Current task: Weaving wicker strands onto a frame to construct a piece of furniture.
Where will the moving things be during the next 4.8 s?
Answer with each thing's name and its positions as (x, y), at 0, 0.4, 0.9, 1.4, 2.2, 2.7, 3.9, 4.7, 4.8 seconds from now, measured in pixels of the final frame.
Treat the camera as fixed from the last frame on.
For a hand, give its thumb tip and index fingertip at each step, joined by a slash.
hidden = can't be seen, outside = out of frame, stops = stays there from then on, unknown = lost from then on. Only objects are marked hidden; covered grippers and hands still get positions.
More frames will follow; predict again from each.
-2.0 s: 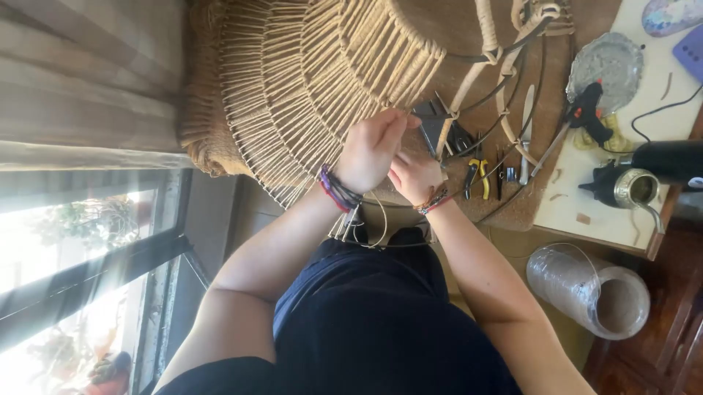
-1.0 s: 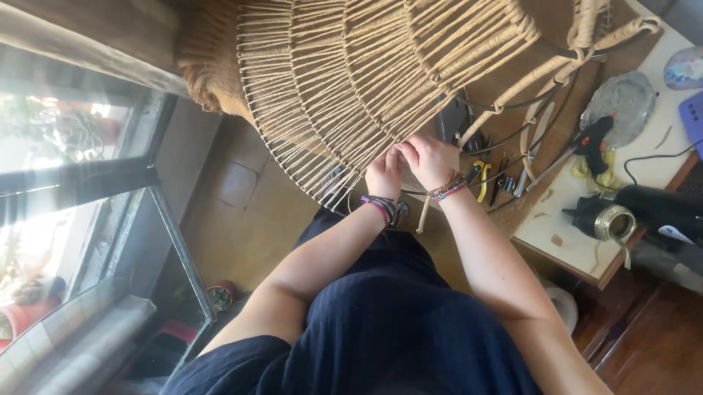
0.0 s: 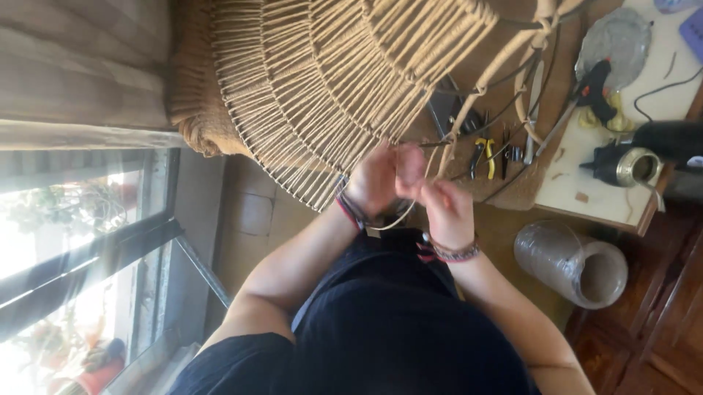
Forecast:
long tan wicker strand: (404, 213) (423, 264) (404, 225) (397, 227) (409, 205) (410, 213) (401, 232) (410, 234) (408, 212)
left hand: (387, 138)/(416, 142) (377, 183)/(387, 191) (375, 211)/(358, 214) (379, 221)/(363, 217) (389, 208)/(376, 229) (395, 205)/(379, 232) (382, 213)/(371, 210) (384, 224)/(368, 214) (389, 218)/(382, 219)
right hand: (414, 185)/(412, 191) (490, 229)/(469, 231) (468, 181)/(441, 164) (464, 200)/(436, 221) (425, 184)/(409, 192) (394, 248)/(387, 251) (432, 235)/(423, 240) (466, 201)/(438, 186) (413, 246)/(411, 247)

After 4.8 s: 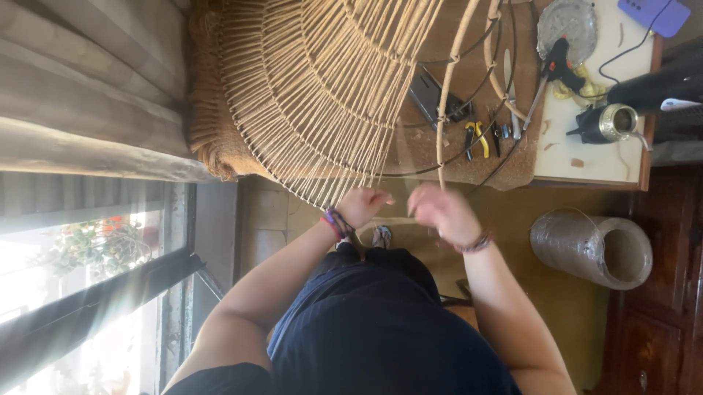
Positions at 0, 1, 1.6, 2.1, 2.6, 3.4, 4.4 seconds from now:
long tan wicker strand: (404, 187) (385, 225) (392, 232) (395, 203) (403, 251) (365, 193) (383, 193)
left hand: (389, 199)/(383, 204) (385, 187)/(388, 206) (385, 180)/(385, 208) (390, 193)/(384, 211) (369, 188)/(376, 195) (363, 178)/(367, 177) (362, 177)/(370, 177)
right hand: (414, 213)/(413, 214) (411, 231)/(406, 240) (409, 241)/(405, 245) (402, 220)/(397, 219) (429, 221)/(420, 222) (377, 124)/(380, 119) (359, 172)/(366, 169)

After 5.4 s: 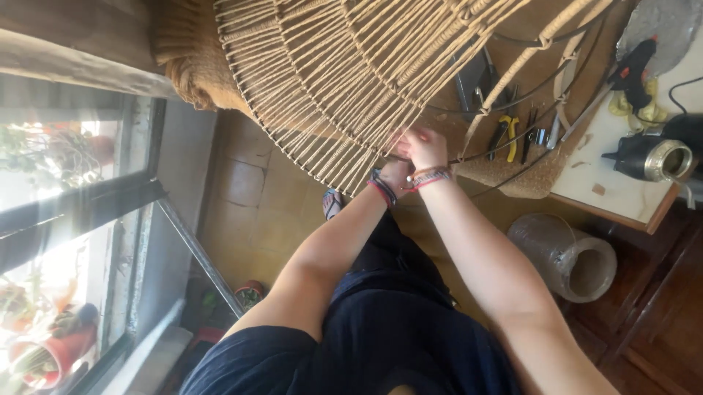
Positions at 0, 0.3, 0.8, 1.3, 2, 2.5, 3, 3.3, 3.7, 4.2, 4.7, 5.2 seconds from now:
long tan wicker strand: (404, 170) (415, 210) (417, 228) (419, 242) (408, 232) (419, 243) (421, 239) (387, 222) (393, 250) (407, 225) (373, 209) (374, 179)
left hand: (403, 156)/(405, 154) (388, 152)/(405, 156) (384, 203)/(388, 225) (384, 213)/(387, 228) (392, 230)/(371, 230) (388, 236)/(369, 230) (385, 229)/(372, 234) (388, 222)/(374, 239) (375, 229)/(371, 236) (362, 206)/(368, 206) (351, 204)/(353, 198) (352, 199)/(354, 196)
right hand: (401, 131)/(404, 130) (430, 237)/(418, 247) (406, 258)/(409, 265) (401, 263)/(399, 270) (455, 201)/(430, 185) (465, 209)/(450, 202) (489, 192)/(460, 175) (431, 181)/(411, 183) (401, 265)/(397, 273) (440, 205)/(439, 211) (391, 225)/(391, 218) (378, 213)/(378, 193)

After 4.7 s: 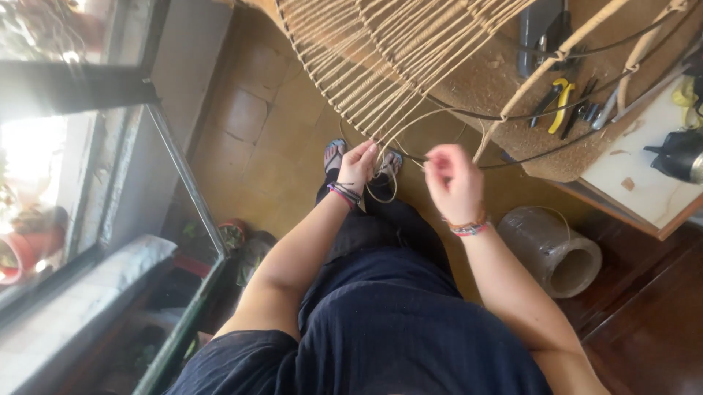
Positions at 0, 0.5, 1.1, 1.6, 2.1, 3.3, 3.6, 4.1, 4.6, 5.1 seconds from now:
long tan wicker strand: (401, 151) (405, 127) (426, 135) (432, 138) (421, 145) (399, 145) (398, 157) (408, 159) (396, 126) (397, 141)
left hand: (373, 147)/(376, 143) (375, 143)/(378, 141) (395, 123)/(387, 131) (390, 164)/(386, 160) (389, 145)/(398, 148) (378, 167)/(363, 182) (376, 166)/(373, 176) (370, 159)/(373, 179) (364, 159)/(361, 180) (359, 143)/(365, 159)
right hand: (425, 163)/(428, 155) (410, 152)/(416, 130) (398, 157)/(404, 136) (413, 140)/(409, 140) (410, 181)/(399, 192) (390, 184)/(380, 171) (389, 198)/(384, 202) (387, 193)/(391, 200) (384, 164)/(380, 160) (416, 137)/(424, 144)

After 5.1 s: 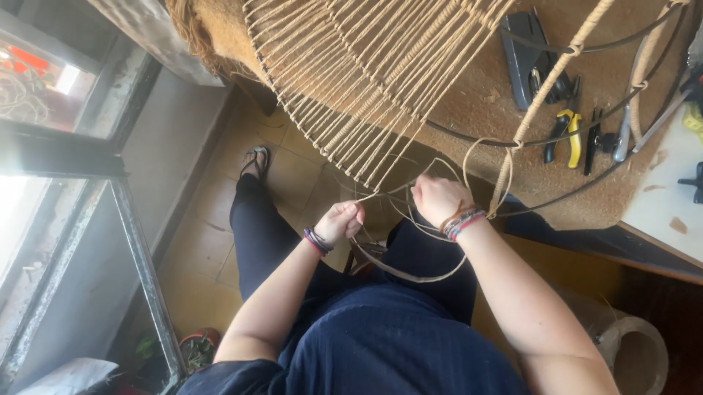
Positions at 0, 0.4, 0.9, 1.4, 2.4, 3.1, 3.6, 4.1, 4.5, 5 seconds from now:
long tan wicker strand: (395, 197) (403, 216) (419, 192) (427, 186) (422, 196) (432, 206) (430, 191) (442, 185) (440, 190) (452, 190)
left hand: (355, 204)/(364, 220) (395, 159)/(392, 174) (415, 163)/(405, 172) (458, 91)/(473, 72) (404, 191)/(410, 201) (423, 213)/(403, 202) (389, 202)/(401, 168) (407, 188)/(407, 146) (447, 167)/(447, 141) (442, 161)/(440, 150)
right hand: (415, 190)/(424, 196) (392, 177)/(392, 187) (475, 102)/(464, 98) (462, 133)/(457, 110) (420, 227)/(417, 223) (448, 175)/(434, 169) (460, 152)/(458, 122) (460, 155)/(473, 149) (432, 122)/(431, 141) (458, 82)/(458, 91)

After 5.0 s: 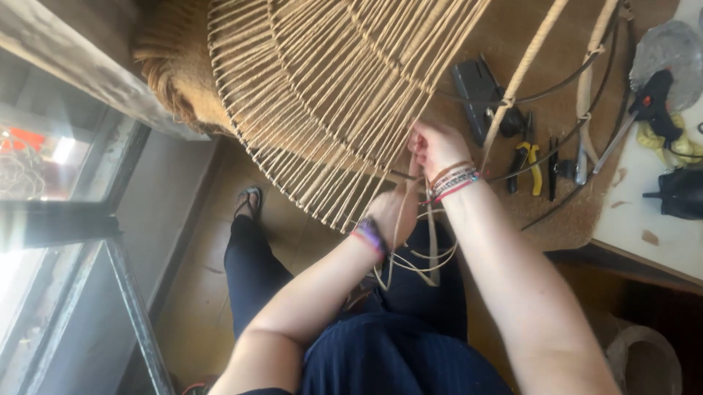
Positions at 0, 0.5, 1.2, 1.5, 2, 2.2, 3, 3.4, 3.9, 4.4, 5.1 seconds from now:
long tan wicker strand: (423, 225) (412, 220) (413, 217) (409, 215) (413, 213) (400, 214) (425, 219) (429, 225) (421, 207) (437, 215) (426, 216)
left hand: (410, 197)/(408, 186) (476, 79)/(467, 56) (400, 247)/(399, 250) (397, 239)/(392, 243) (377, 221)/(385, 191) (370, 222)/(383, 189) (399, 206)/(395, 173) (443, 201)/(432, 187) (383, 166)/(416, 173) (403, 185)/(419, 181) (390, 184)/(407, 192)
right hand: (415, 124)/(417, 132) (491, 63)/(483, 55) (498, 102)/(464, 107) (492, 110)/(445, 141) (440, 172)/(477, 147) (400, 194)/(395, 184) (412, 169)/(408, 174) (400, 156)/(403, 158) (423, 214)/(415, 218) (428, 246)/(431, 249) (585, 171)/(601, 162)

